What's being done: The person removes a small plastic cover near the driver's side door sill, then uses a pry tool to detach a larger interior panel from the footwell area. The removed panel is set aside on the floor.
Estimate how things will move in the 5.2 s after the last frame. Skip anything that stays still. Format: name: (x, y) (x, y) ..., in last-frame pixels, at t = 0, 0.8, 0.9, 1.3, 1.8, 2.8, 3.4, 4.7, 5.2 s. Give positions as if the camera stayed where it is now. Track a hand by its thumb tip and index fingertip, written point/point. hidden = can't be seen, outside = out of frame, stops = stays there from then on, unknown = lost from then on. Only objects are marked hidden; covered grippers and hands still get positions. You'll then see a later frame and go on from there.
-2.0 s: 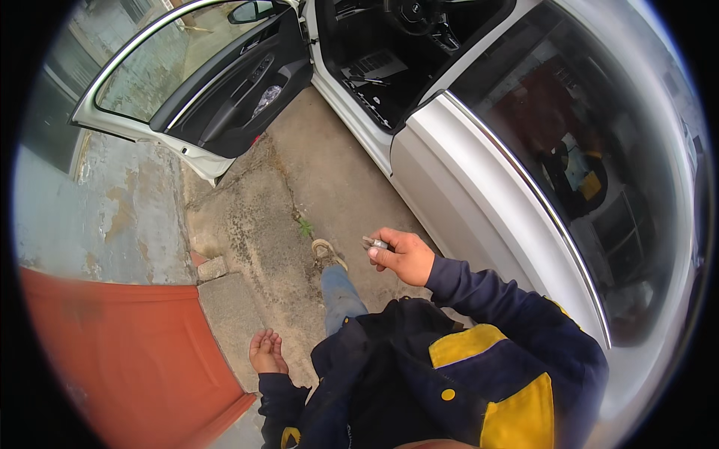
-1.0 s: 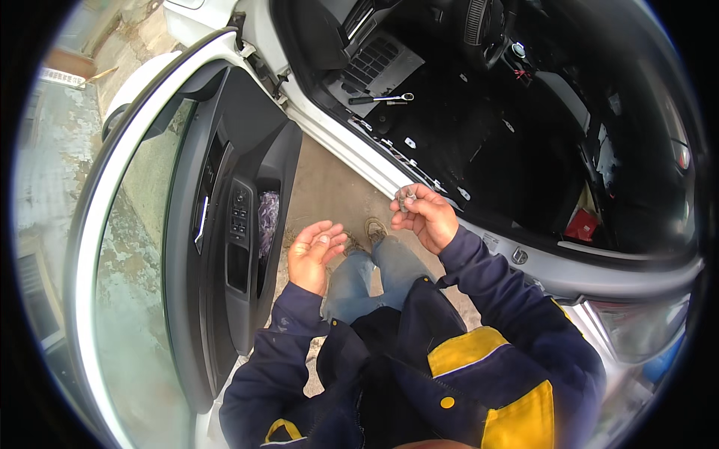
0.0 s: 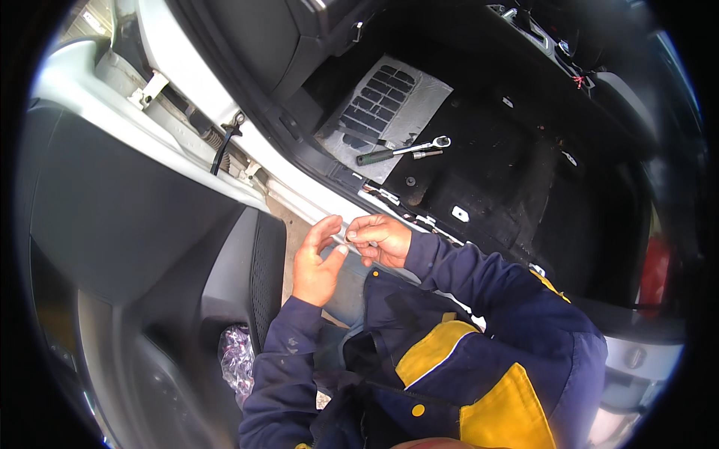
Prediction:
small metal socket bit: (346, 235) (382, 138) (385, 131) (393, 109) (395, 109) hidden (270, 96) (276, 139) (266, 128)
black hood release lever: (288, 123) (288, 123) (288, 123) (288, 123) (288, 123) (288, 123) (269, 127) (273, 126) (262, 138)
left hand: (341, 248)/(334, 219) (317, 284)/(310, 271) (318, 285)/(311, 273) (317, 279)/(311, 266) (317, 273)/(312, 262) (299, 169)/(289, 147) (277, 169)/(274, 145) (243, 125)/(269, 139) (230, 138)/(266, 151)
right hand: (352, 235)/(348, 238) (380, 112)/(382, 112) (380, 114)/(379, 114) (390, 113)/(383, 106) (392, 111)/(387, 106) (288, 57)/(281, 68) (273, 91)/(267, 98) (273, 129)/(274, 143) (269, 125)/(264, 133)

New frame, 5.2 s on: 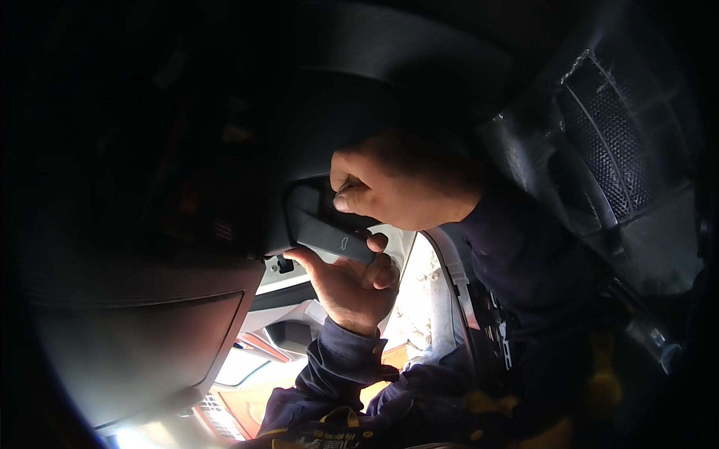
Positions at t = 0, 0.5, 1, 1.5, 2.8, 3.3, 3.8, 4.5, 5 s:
small metal socket bit: (348, 186) (345, 185) hidden hidden hidden hidden (322, 192) hidden hidden
left hand: (282, 247)/(359, 226) (282, 253)/(354, 233) (282, 251)/(353, 237) (284, 247)/(358, 232) (281, 247)/(358, 240) (278, 250)/(357, 243) (279, 247)/(355, 237) stops
right hand: (340, 201)/(349, 192) (339, 198)/(349, 188) (325, 202)/(349, 195) (324, 207)/(345, 203) (345, 219)/(336, 213) (333, 216)/(336, 212) (333, 199)/(327, 195) (324, 205)/(333, 202) (323, 213)/(336, 207)

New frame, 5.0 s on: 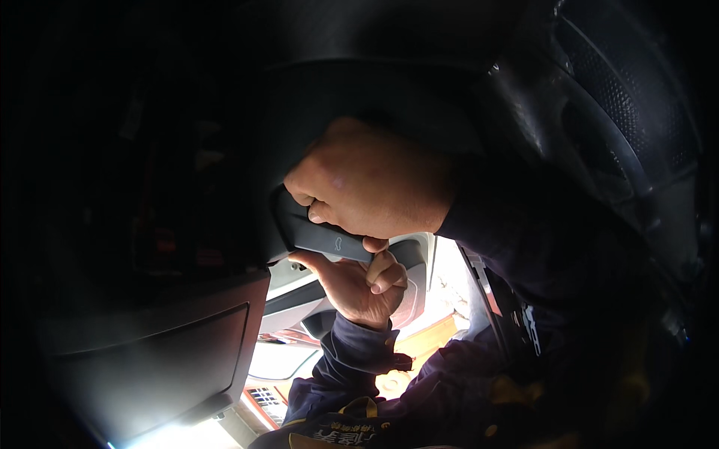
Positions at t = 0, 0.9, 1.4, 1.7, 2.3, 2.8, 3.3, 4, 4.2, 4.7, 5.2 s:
left hand: (287, 247)/(357, 223) (287, 247)/(358, 221) (287, 247)/(353, 222) (286, 247)/(351, 219) (283, 247)/(346, 215) (283, 246)/(348, 211) (284, 243)/(348, 209) (283, 245)/(351, 213) (283, 246)/(349, 209) (282, 246)/(346, 209) (279, 247)/(351, 234)
right hand: (318, 208)/(330, 199) (339, 204)/(329, 202) (323, 202)/(330, 192) (323, 208)/(330, 198) (315, 214)/(335, 206) (324, 212)/(348, 210) (308, 207)/(329, 203) (323, 198)/(337, 207) (319, 205)/(337, 216) (322, 202)/(342, 213) (314, 203)/(321, 207)

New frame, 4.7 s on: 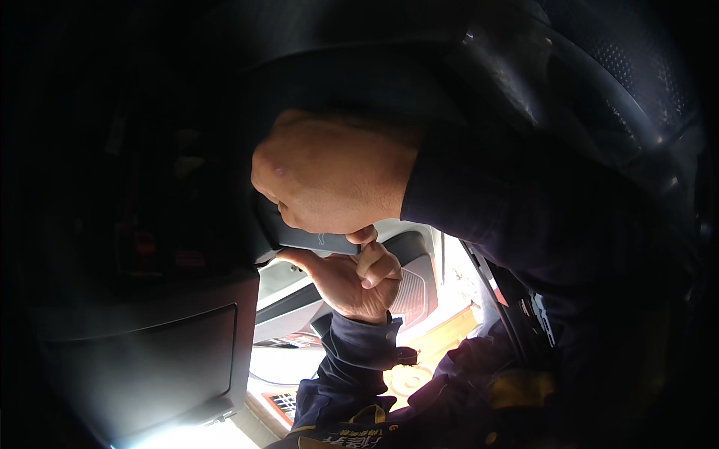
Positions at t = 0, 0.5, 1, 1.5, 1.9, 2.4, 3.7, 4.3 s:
black hood release lever: (312, 239) (311, 243) (310, 236) (311, 235) (311, 239) (311, 235) (318, 206) (319, 202)
left hand: (276, 247)/(333, 205) (273, 248)/(341, 230) (274, 246)/(337, 212) (274, 246)/(336, 208) (274, 249)/(344, 225) (275, 249)/(341, 215) (280, 237)/(347, 188) (285, 231)/(338, 179)
right hand: (302, 198)/(324, 207) (297, 200)/(305, 203) (311, 193)/(324, 195) (294, 190)/(316, 191) (303, 199)/(323, 203) (276, 157)/(291, 154) (363, 5)/(366, 1) (548, 31)/(546, 22)

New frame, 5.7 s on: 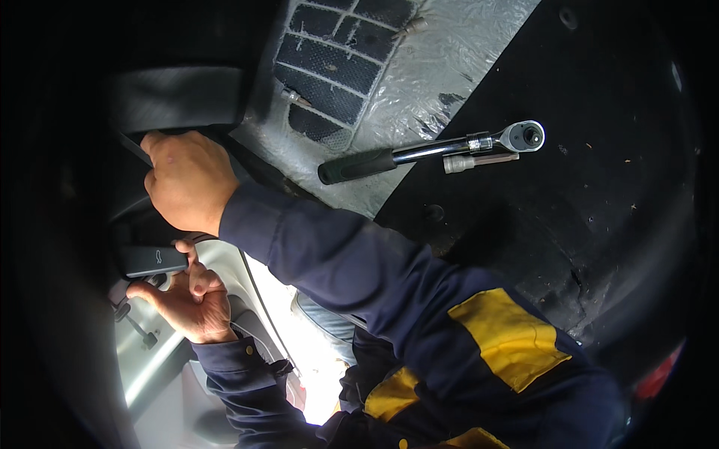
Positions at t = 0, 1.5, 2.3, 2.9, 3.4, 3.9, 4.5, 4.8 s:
black hood release lever: (152, 260) (168, 281) stops
flat metal pry tool: (135, 149) (173, 212) (169, 219) (166, 221) (171, 219) (168, 229) (170, 218) (133, 139)
left hand: (128, 286)/(177, 237) (135, 315)/(187, 249) (132, 315)/(191, 251) (134, 318)/(188, 252) (134, 320)/(187, 256) stops
right hand: (152, 170)/(154, 155) (187, 190)/(198, 183) (191, 184)/(205, 190) (167, 187)/(180, 182) (175, 197)/(188, 183) (179, 211)/(193, 193) (177, 195)/(191, 183) (167, 157)/(184, 150)

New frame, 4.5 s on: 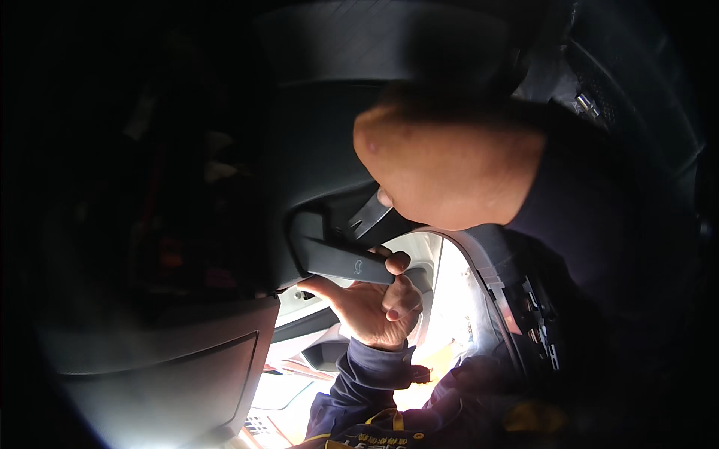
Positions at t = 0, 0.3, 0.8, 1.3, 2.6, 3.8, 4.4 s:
black hood release lever: (344, 262) (344, 262) (349, 261) (346, 264) (346, 260) (344, 257) (351, 245)
flat metal pry tool: (370, 216) (316, 122) (437, 55) (393, 110) (306, 218) (330, 245) (344, 140)
left hand: (297, 281)/(380, 247) (298, 280)/(377, 248) (299, 281)/(378, 240) (297, 281)/(378, 241) (301, 281)/(387, 244) (299, 278)/(375, 240) (310, 265)/(380, 225)
right hand: (383, 189)/(405, 176) (373, 155)/(400, 142) (325, 121)/(366, 114) (351, 213)/(355, 200) (364, 246)/(392, 249) (382, 244)/(390, 244) (381, 187)/(387, 186)

